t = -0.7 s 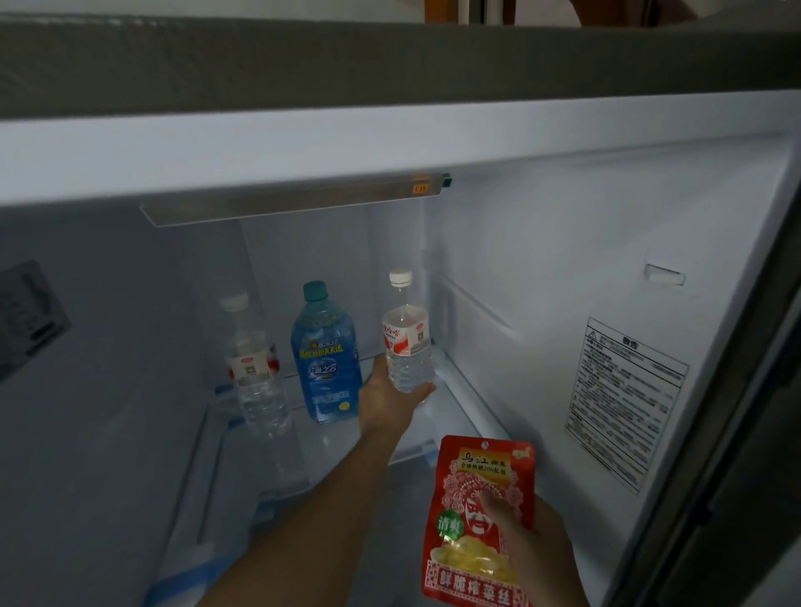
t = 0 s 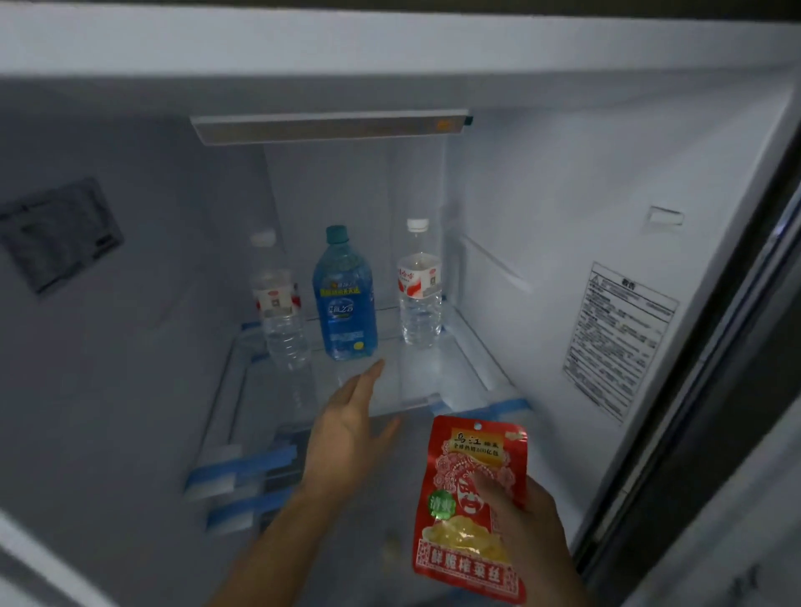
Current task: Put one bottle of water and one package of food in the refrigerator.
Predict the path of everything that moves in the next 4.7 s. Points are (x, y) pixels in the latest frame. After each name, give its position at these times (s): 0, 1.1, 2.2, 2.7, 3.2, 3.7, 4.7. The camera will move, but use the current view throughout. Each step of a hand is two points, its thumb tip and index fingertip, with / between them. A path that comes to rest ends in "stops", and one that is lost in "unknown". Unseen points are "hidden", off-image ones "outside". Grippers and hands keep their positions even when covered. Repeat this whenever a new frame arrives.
red food packet: (472, 507) (400, 583) (379, 519) (375, 503) stops
left hand: (403, 420)/(379, 365) outside/(323, 597) outside/(321, 580) outside/(320, 581) outside/(325, 588) outside outside
right hand: (470, 476)/(470, 476) (398, 565)/(403, 562) (372, 555)/(382, 515) (371, 543)/(378, 506) outside/(363, 567) outside/(397, 601) unknown

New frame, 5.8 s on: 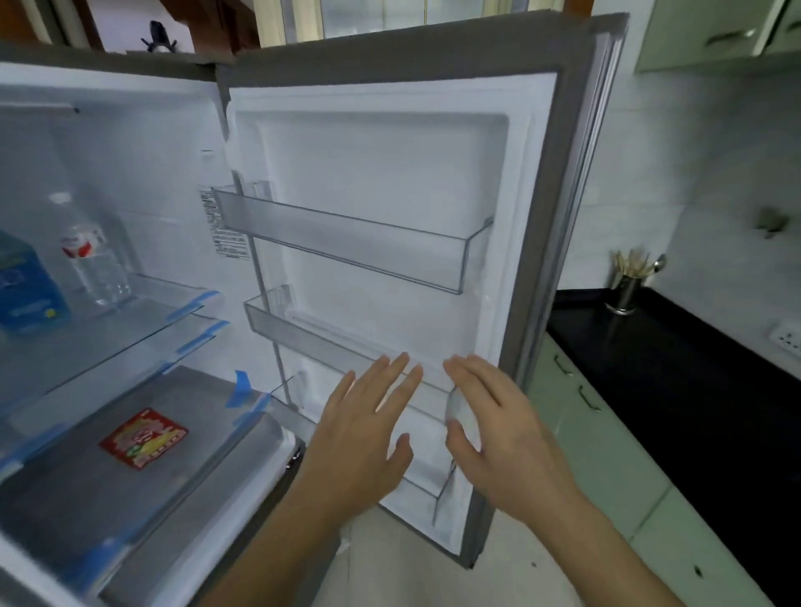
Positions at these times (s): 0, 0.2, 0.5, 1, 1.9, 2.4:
gray refrigerator door with white lining: (394, 294) (385, 302) (376, 315) (223, 352) (150, 291) (142, 294)
left hand: (415, 435)/(417, 370) (425, 483)/(425, 411) (373, 525)/(362, 439) (334, 522)/(258, 451) (3, 531)/outside outside
right hand: (451, 419)/(447, 367) (537, 419)/(540, 359) (494, 438)/(516, 350) (376, 491)/(351, 404) (93, 420)/(58, 352) (67, 407)/(30, 336)

